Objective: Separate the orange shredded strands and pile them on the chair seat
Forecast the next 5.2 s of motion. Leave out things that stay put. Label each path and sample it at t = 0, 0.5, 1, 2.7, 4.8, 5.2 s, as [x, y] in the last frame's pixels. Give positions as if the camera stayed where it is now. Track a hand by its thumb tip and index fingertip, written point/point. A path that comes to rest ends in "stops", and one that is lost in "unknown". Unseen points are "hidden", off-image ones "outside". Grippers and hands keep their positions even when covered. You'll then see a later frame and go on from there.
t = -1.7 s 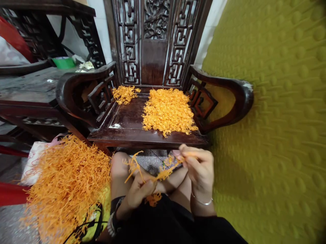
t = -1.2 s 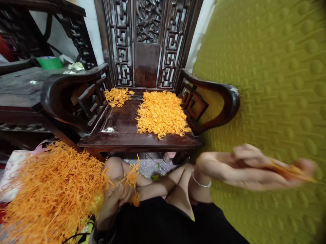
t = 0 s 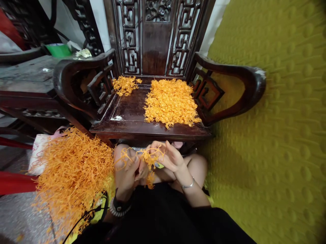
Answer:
branched orange strand bunch: [145, 160] [146, 156] [147, 159] [129, 148] [135, 148] [137, 148]
left hand: [137, 155]/[139, 173] [141, 156]/[144, 171] [154, 166]/[151, 171] [133, 146]/[136, 155] [139, 153]/[137, 170] [146, 152]/[144, 170]
right hand: [167, 140]/[154, 150] [154, 160]/[152, 141] [155, 159]/[154, 159] [219, 103]/[224, 93] [187, 110]/[190, 104] [153, 149]/[148, 148]

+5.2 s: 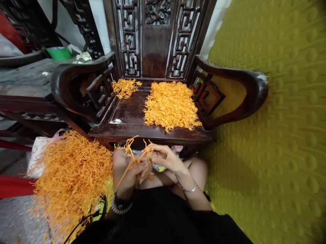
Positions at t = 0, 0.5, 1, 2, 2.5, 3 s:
branched orange strand bunch: [135, 155] [125, 153] [115, 152] [135, 173] [228, 162] [205, 145]

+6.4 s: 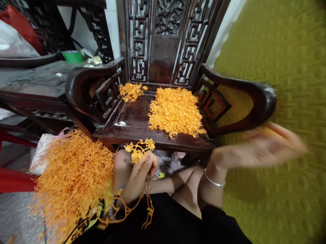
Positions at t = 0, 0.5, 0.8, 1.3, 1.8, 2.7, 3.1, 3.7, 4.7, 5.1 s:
branched orange strand bunch: [139, 166] [143, 160] [147, 168] [167, 187] [144, 162] [148, 159] [155, 166] [143, 164] [152, 167] [155, 168]
left hand: [152, 156]/[155, 168] [156, 154]/[158, 166] [160, 160]/[159, 176] [170, 192]/[158, 209] [146, 159]/[144, 179] [157, 151]/[155, 168] [162, 159]/[158, 177] [149, 156]/[143, 177] [160, 162]/[147, 179] [160, 166]/[147, 181]
right hand: [255, 130]/[217, 118] [179, 128]/[174, 134] [162, 150]/[162, 159] unknown

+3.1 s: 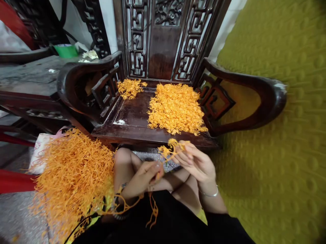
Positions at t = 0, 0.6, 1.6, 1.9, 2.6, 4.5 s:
branched orange strand bunch: [155, 169] [143, 167] [152, 171] [156, 172] [149, 174] [135, 175]
left hand: [163, 162]/[159, 180] [149, 159]/[143, 181] [161, 165]/[147, 182] [161, 170]/[148, 185] [156, 165]/[148, 182] [141, 165]/[136, 186]
right hand: [183, 146]/[190, 157] [249, 136]/[214, 121] [164, 146]/[162, 147] [195, 159]/[188, 157] [197, 125]/[194, 110] [196, 121]/[200, 109]

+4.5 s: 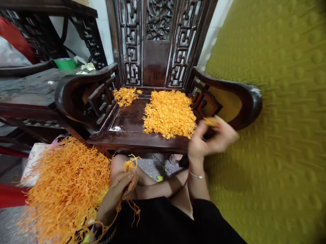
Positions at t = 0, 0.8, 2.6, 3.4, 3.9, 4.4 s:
branched orange strand bunch: [128, 178] [146, 182] [147, 184] [152, 181] hidden hidden
left hand: [135, 168]/[130, 189] [156, 173]/[146, 190] [156, 175]/[144, 196] [160, 174]/[148, 189] unknown
right hand: [185, 123]/[189, 112] [152, 163]/[151, 166] [190, 112]/[193, 103] [159, 166]/[159, 170] unknown

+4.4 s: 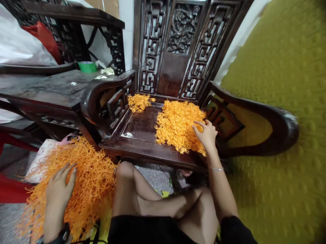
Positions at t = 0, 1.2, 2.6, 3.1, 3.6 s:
tangled orange strand clump: [140, 102] [140, 102] hidden [190, 162] [172, 180]
left hand: [77, 169]/[76, 164] [91, 173]/[101, 174] unknown

